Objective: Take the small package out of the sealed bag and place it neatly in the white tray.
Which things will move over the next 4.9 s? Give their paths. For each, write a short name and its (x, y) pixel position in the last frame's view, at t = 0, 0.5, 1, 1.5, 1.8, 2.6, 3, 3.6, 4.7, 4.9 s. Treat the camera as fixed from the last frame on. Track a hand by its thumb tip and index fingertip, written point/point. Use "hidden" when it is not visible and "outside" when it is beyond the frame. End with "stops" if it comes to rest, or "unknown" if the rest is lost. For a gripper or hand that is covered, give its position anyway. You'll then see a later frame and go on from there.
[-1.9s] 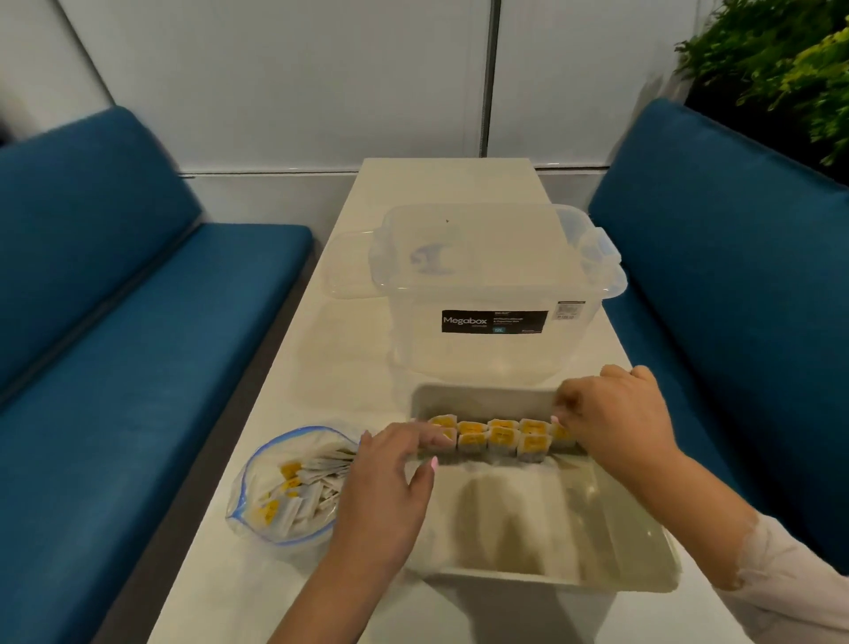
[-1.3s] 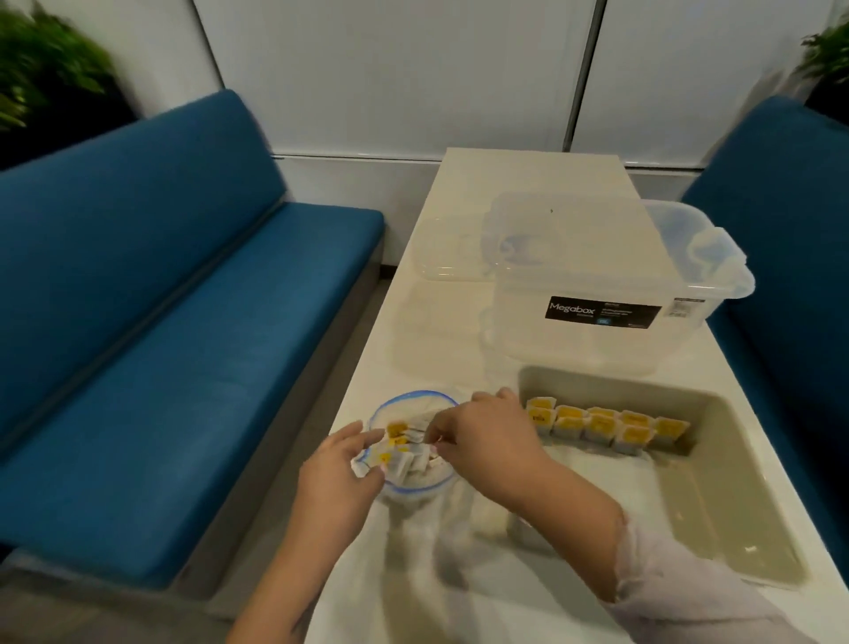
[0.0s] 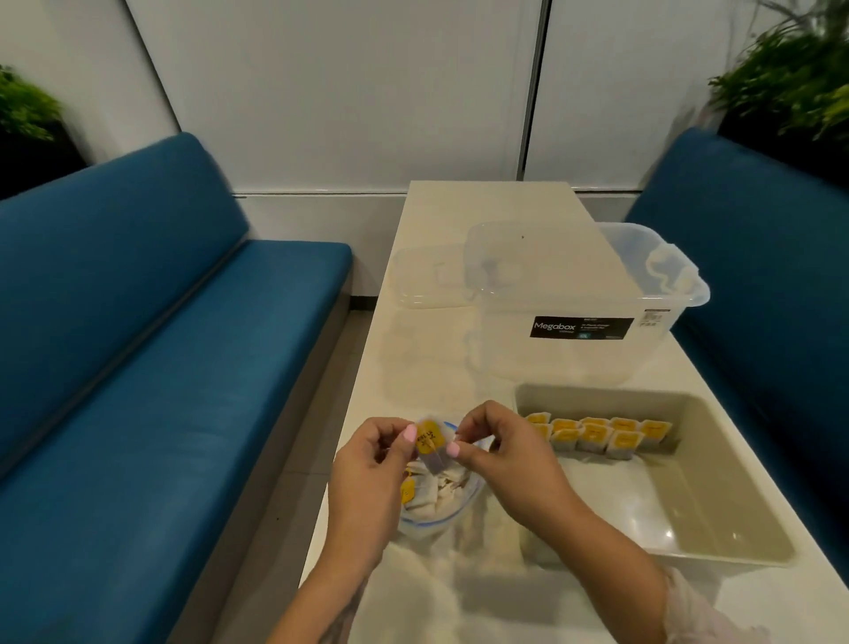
clear zip bag with blue seal: (438, 489) (438, 489) (438, 489) (438, 489) (438, 489) (431, 476) (420, 488) (426, 488) (434, 476) (435, 477)
small yellow-tagged tea bag: (432, 442) (563, 431) (687, 432) (661, 443) stops
small yellow-tagged tea bag: hidden hidden hidden hidden hidden hidden (402, 484) (399, 443) (555, 428) (545, 439)
left hand: (412, 425)/(421, 429) (557, 443)/(570, 432) (563, 504)/(580, 463) (559, 504)/(574, 466) (557, 502)/(575, 464) (397, 497)/(392, 454) (397, 498)/(386, 447) (397, 427)/(411, 443) (396, 481)/(399, 444) (395, 485)/(399, 443)
right hand: (441, 442)/(456, 437) (562, 422)/(561, 421) (688, 408)/(688, 405) (660, 418)/(655, 418) (659, 418)/(654, 414) (453, 436)/(437, 433) (413, 470)/(405, 474) (417, 453)/(415, 455) (554, 401)/(551, 405) (543, 415)/(541, 414)

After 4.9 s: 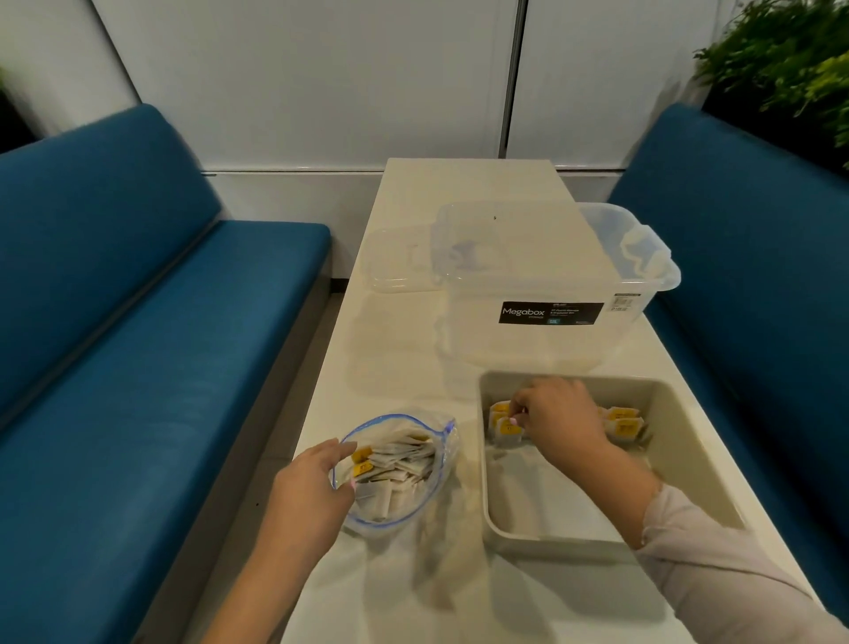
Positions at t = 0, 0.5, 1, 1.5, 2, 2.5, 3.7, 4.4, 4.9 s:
clear zip bag with blue seal: (391, 471) (395, 472) (385, 489) (397, 470) (390, 486) (396, 496) (400, 478) stops
small yellow-tagged tea bag: hidden hidden hidden hidden (366, 478) (371, 476) (548, 426) (535, 435) (533, 436)
left hand: (350, 480)/(356, 437) (356, 482)/(358, 440) (347, 492)/(355, 441) (343, 494)/(354, 437) (344, 496)/(352, 440) (356, 489)/(353, 443) (364, 504)/(359, 455) stops
right hand: (507, 404)/(506, 403) (504, 415)/(504, 413) (379, 454)/(366, 457) (359, 486)/(365, 479) (364, 469)/(349, 459) (368, 459)/(361, 456) (557, 401)/(547, 403) (544, 414)/(533, 414) (513, 404)/(514, 399)

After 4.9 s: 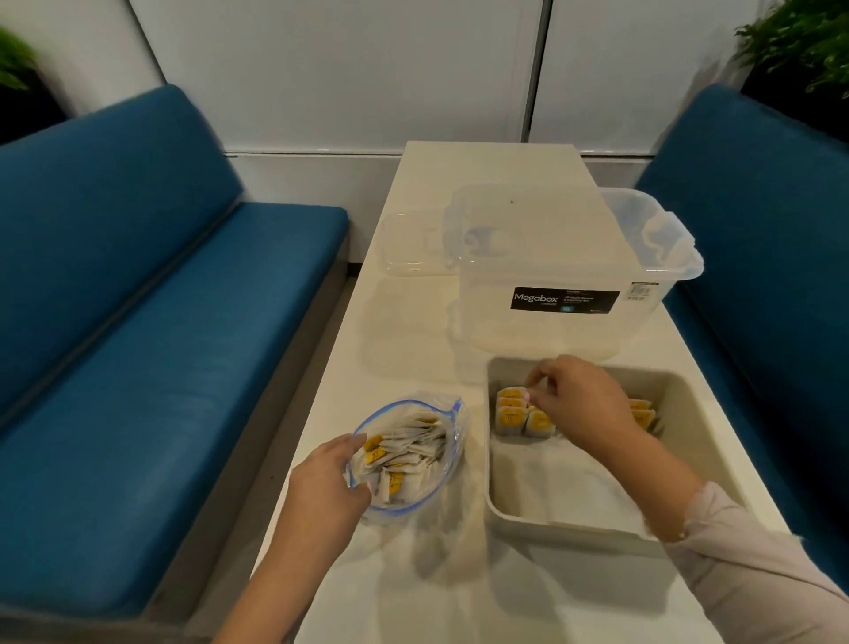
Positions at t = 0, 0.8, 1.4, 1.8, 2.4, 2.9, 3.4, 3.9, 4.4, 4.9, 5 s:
small yellow-tagged tea bag: hidden hidden hidden (414, 450) (409, 458) (410, 455) (463, 418) (588, 421) (575, 430) stops
left hand: (366, 484)/(365, 431) (364, 480)/(362, 420) (368, 477)/(362, 418) (368, 480)/(366, 419) (372, 479)/(367, 419) (371, 481)/(365, 422) (375, 484)/(366, 425) (380, 489)/(369, 433) stops
right hand: (521, 389)/(522, 385) (421, 415)/(413, 418) (415, 411)/(408, 417) (426, 421)/(414, 419) (410, 442)/(422, 429) (428, 434)/(411, 443) (461, 403)/(454, 399) (599, 401)/(588, 401) (584, 416)/(578, 416) (580, 411)/(575, 413) (580, 412)/(575, 409)

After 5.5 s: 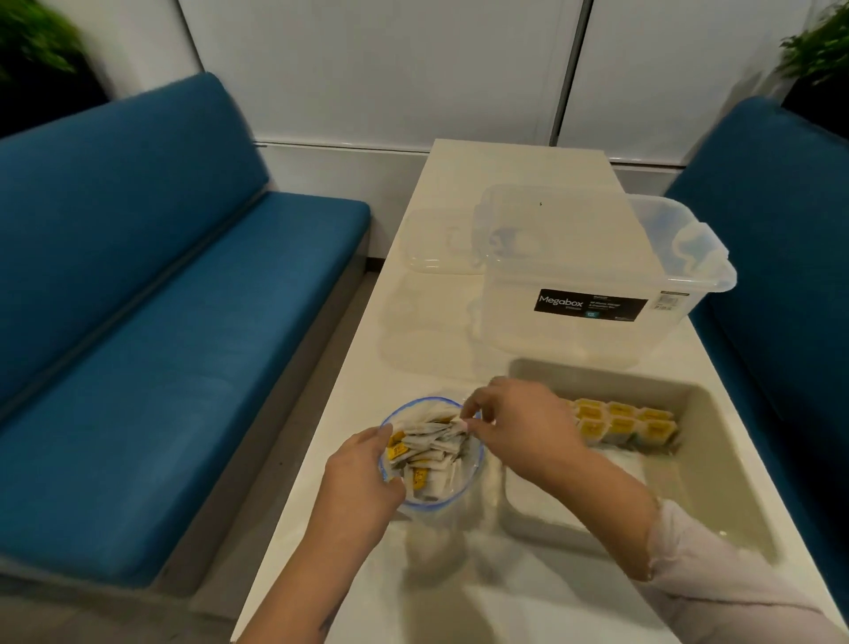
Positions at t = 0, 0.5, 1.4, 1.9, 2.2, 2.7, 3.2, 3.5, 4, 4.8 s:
small yellow-tagged tea bag: hidden hidden hidden hidden (418, 432) (417, 420) (531, 404) (629, 422) (634, 439) (623, 437)
right hand: (457, 411)/(456, 407) (441, 419)/(437, 436) (445, 425)/(437, 429) (430, 433)/(429, 412) (425, 439)/(426, 427) (428, 406)/(428, 406) (546, 395)/(535, 382) (649, 405)/(631, 406) (655, 422)/(633, 420) (634, 415)/(623, 407)

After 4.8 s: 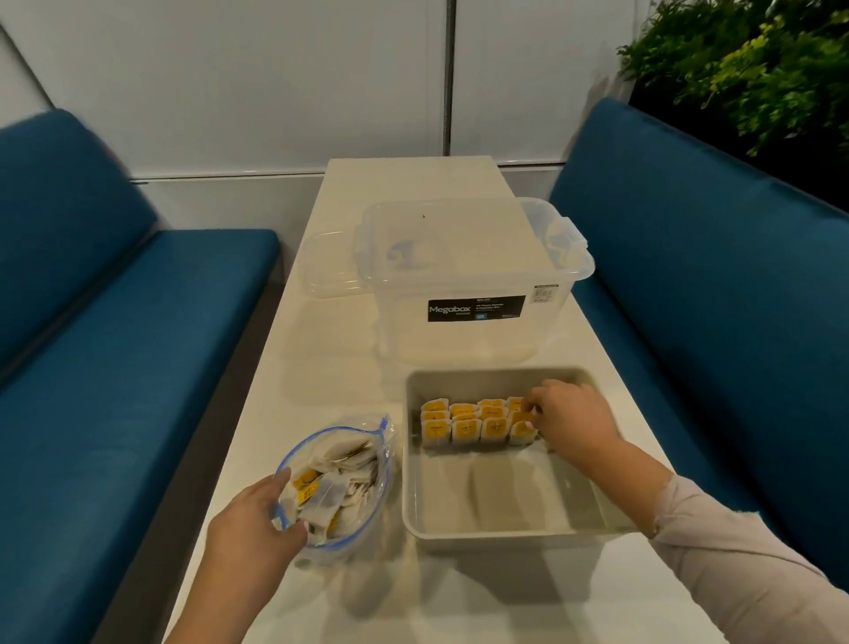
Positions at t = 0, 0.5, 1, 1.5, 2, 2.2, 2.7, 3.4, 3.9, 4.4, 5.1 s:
clear zip bag with blue seal: (333, 487) (332, 500) (319, 504) (325, 504) (327, 503) (331, 496) (298, 499) (335, 490) (335, 490) (339, 491) (333, 498)
small yellow-tagged tea bag: hidden hidden hidden (318, 490) (333, 479) (353, 468) (521, 406) (557, 428) stops
left hand: (306, 529)/(289, 470) (294, 540)/(295, 481) (291, 530)/(288, 461) (290, 525)/(293, 462) (296, 529)/(289, 464) (304, 523)/(289, 461) (275, 543)/(263, 483) (317, 535)/(297, 475) (310, 535)/(293, 474) (304, 530)/(292, 469) (300, 526)/(295, 460)
right hand: (529, 407)/(520, 400) (347, 452)/(330, 450) (332, 483)/(336, 477) (308, 469)/(314, 464) (335, 461)/(328, 461) (362, 449)/(351, 435) (536, 388)/(528, 388) (562, 407)/(560, 411) (560, 408)/(554, 408) (424, 421)/(420, 413) (314, 487)/(315, 486)

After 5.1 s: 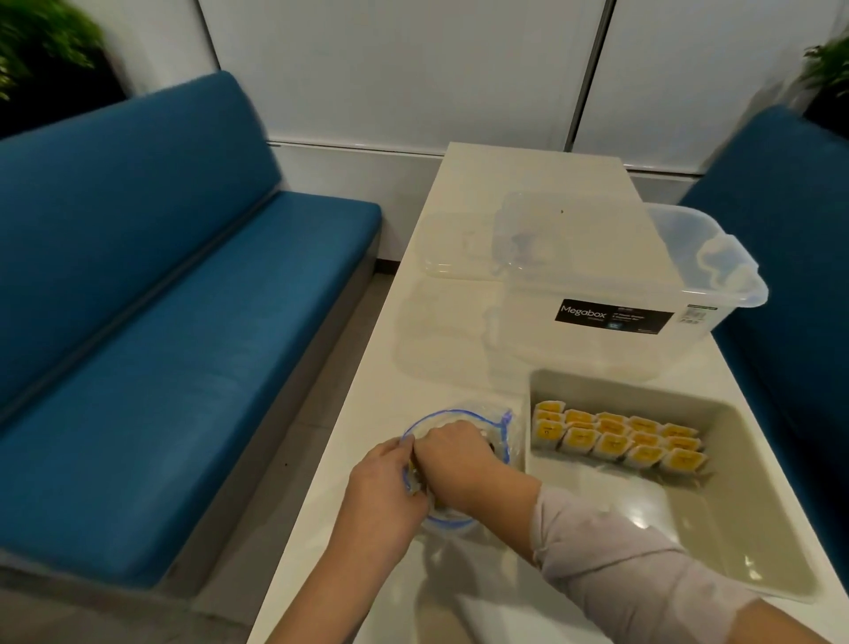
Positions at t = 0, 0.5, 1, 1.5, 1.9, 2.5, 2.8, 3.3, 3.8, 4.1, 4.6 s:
small yellow-tagged tea bag: hidden (428, 464) (471, 449) (567, 429) (569, 454) (551, 447) stops
right hand: (428, 456)/(426, 456) (425, 441)/(411, 436) (465, 444)/(465, 437) (592, 417)/(567, 415) (584, 432)/(544, 412) (562, 423)/(541, 403) (560, 416)/(544, 397) (517, 395)/(512, 385) (460, 435)/(451, 434) (467, 431)/(453, 432) (493, 433)/(468, 425)

